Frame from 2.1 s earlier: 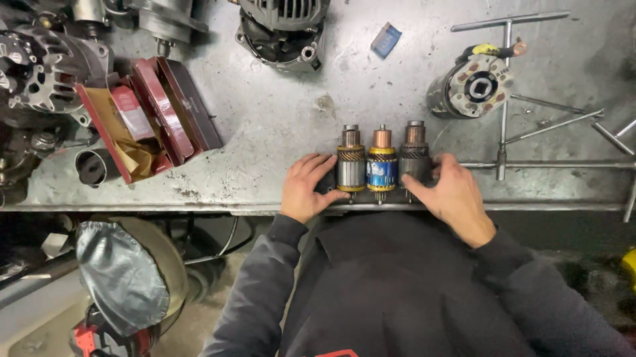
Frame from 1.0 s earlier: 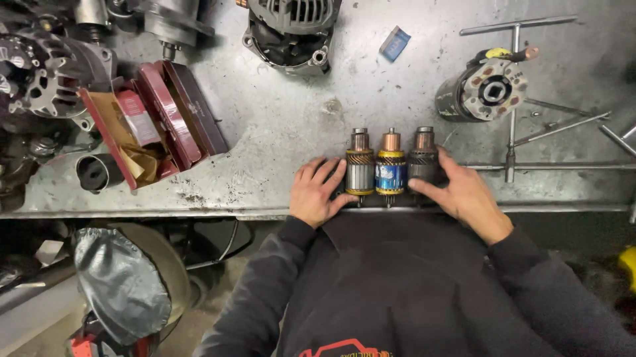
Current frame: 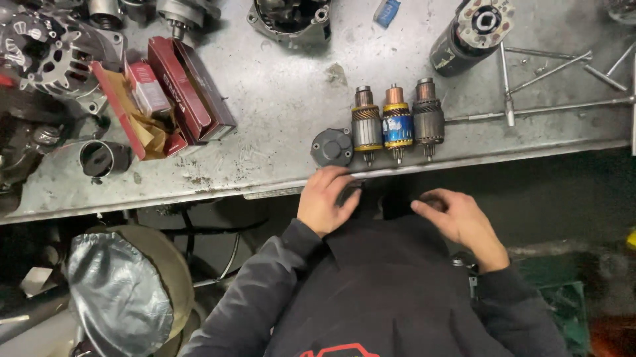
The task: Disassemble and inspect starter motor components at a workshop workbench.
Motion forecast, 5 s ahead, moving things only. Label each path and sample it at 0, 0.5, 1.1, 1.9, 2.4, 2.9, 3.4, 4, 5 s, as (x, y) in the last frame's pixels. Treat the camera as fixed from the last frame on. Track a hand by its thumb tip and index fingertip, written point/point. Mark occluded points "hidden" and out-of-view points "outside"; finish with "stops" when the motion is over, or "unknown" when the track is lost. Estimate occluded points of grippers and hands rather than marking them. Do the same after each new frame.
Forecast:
left hand: (357, 193)/(352, 177) (367, 230)/(369, 219) (371, 230)/(375, 219) (369, 233)/(373, 223) (373, 227)/(376, 219) (374, 228)/(376, 219) (374, 224)/(377, 215) (402, 29)/outside (399, 57)/(389, 38)
right hand: (416, 206)/(426, 198) (388, 243)/(398, 238) (388, 255)/(404, 257) (384, 257)/(400, 260) (382, 258)/(400, 262) (383, 258)/(399, 260) (381, 256)/(397, 258) (410, 250)/(421, 251) (443, 221)/(451, 217)

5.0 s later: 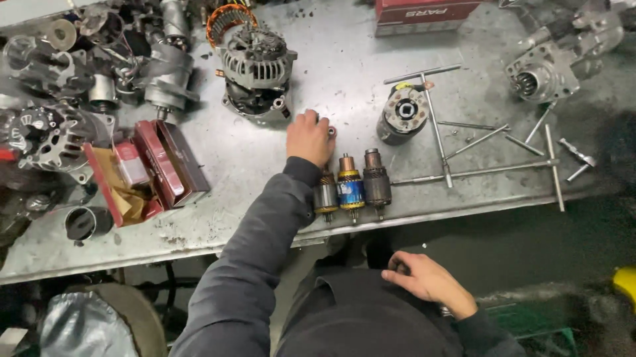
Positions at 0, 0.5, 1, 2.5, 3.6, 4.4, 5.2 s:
left hand: (331, 138)/(321, 124) (335, 135)/(328, 127) (339, 147)/(338, 143) (342, 155)/(343, 147) (309, 160)/(317, 147) (317, 154)/(315, 148) (348, 149)/(350, 145)
right hand: (384, 276)/(394, 271) (385, 276)/(393, 271) (368, 267)/(375, 262) (351, 208)/(349, 217) (352, 207)/(352, 215) (350, 207)/(349, 216) (337, 217)/(350, 223)

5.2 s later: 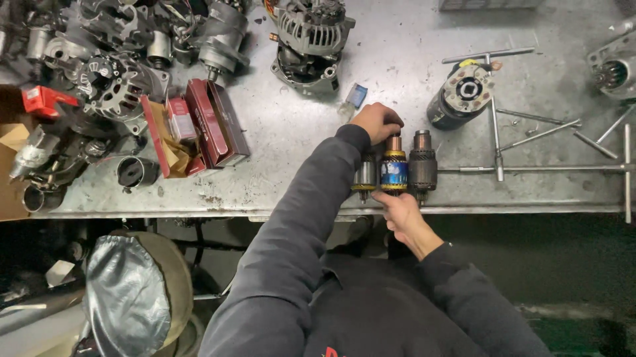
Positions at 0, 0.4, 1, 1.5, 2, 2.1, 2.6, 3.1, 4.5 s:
yellow armature with blue label: (395, 170) (405, 162) (398, 206) (392, 244) (407, 256) (412, 264) (423, 284) (395, 292) (420, 351)
small bearing with red seal: hidden hidden (399, 151) (393, 217) (400, 242) (405, 262) (409, 314) (383, 279) (390, 337)
left hand: (398, 126)/(400, 122) (409, 120)/(412, 114) (395, 153)/(401, 142) (380, 210)/(391, 210) (395, 259)/(400, 242) (402, 284)/(404, 262) (413, 331)/(436, 321) (384, 292)/(436, 260) outside/(431, 339)
right hand: (375, 194)/(387, 203) (382, 190)/(388, 196) (404, 221)/(387, 226) (387, 271)/(376, 240) (388, 278)/(391, 246) (387, 277)/(401, 246) (402, 274)/(409, 251) (371, 299)/(395, 254) outside/(407, 323)

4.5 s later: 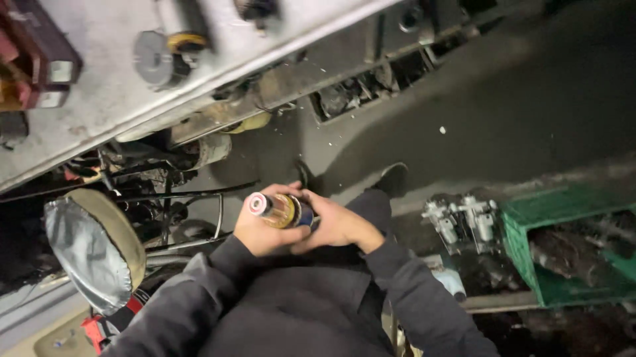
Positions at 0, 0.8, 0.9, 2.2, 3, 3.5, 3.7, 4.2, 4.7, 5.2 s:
yellow armature with blue label: (287, 212) (127, 277) (143, 282) (190, 137) (225, 51) (220, 29) (224, 31) (217, 41) (219, 48) (221, 43)
small bearing with red seal: (258, 204) (125, 287) (141, 292) (198, 133) (239, 46) (237, 31) (236, 24) (230, 33) hidden hidden
steel hammer with dark handle: hidden hidden hidden (179, 135) outside outside outside outside (229, 24) (227, 13)
left hand: (304, 233)/(300, 200) (143, 279)/(129, 260) (157, 278)/(143, 265) (203, 158)/(196, 127) (233, 81)/(235, 41) (232, 63)/(232, 19) (232, 64)/(233, 24) (227, 72)/(226, 33) (228, 78)/(229, 34) (230, 71)/(229, 29)
right hand: (297, 245)/(291, 195) (223, 100)/(221, 112) (199, 91)/(197, 101) (182, 182)/(214, 170) (229, 81)/(262, 72) (234, 67)/(267, 56) (218, 65)/(249, 43) (218, 53)/(254, 45) (241, 82)/(271, 70) (232, 80)/(263, 65)

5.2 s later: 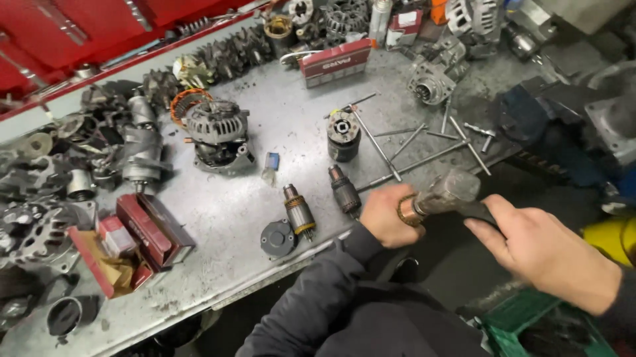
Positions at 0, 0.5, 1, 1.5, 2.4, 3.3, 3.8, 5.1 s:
yellow armature with blue label: (410, 210) (410, 213) (410, 214) (412, 214) (410, 209) (412, 226) (409, 215) (416, 218)
small bearing with red seal: hidden hidden hidden hidden (420, 202) (417, 208) (415, 212) (427, 215)
steel hammer with dark handle: (452, 192) (449, 196) (445, 200) (448, 194) (481, 199) (445, 210) (454, 199) (472, 191)
left hand: (421, 227)/(418, 201) (419, 223)/(417, 200) (420, 225)/(414, 204) (421, 230)/(416, 209) (422, 228)/(418, 201) (424, 238)/(419, 216) (420, 232)/(420, 204) (424, 234)/(424, 208)
right hand: (470, 229)/(491, 216) (467, 225)/(486, 208) (462, 236)/(480, 220) (464, 232)/(482, 216) (485, 238)/(506, 227) (464, 243)/(476, 223) (469, 238)/(485, 220) (468, 226)/(492, 214)

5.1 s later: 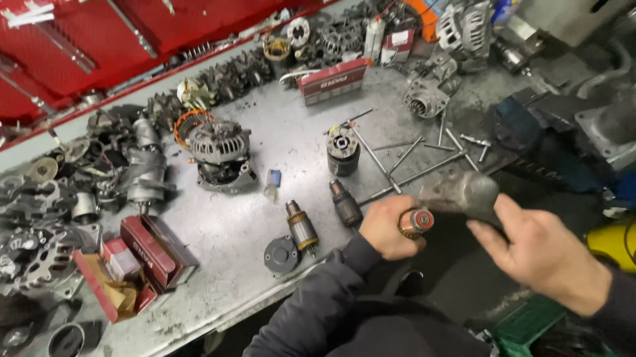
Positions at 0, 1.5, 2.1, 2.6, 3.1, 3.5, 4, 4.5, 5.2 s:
yellow armature with blue label: (412, 223) (416, 233) (417, 231) (419, 254) (414, 253) (410, 252) (412, 253) (406, 250) (403, 251)
small bearing with red seal: (422, 220) (428, 231) (428, 242) (429, 250) (424, 247) (420, 245) (420, 246) (413, 242) hidden
steel hammer with dark handle: (464, 194) (465, 219) (457, 217) (427, 227) (418, 249) (474, 198) (478, 187) (468, 188) (431, 224)
left hand: (421, 239)/(420, 213) (423, 242)/(420, 221) (424, 247)/(418, 228) (425, 268)/(435, 236) (420, 266)/(417, 243) (418, 271)/(414, 247) (418, 275)/(415, 250) (412, 273)/(407, 250) (413, 261)/(412, 242)
right hand: (462, 229)/(484, 216) (471, 247)/(492, 231) (476, 246)/(494, 236) (433, 255)/(448, 236) (434, 275)/(430, 244) (460, 250)/(468, 245) (456, 238)/(467, 236) (466, 222)/(467, 233) (448, 257)/(453, 246)

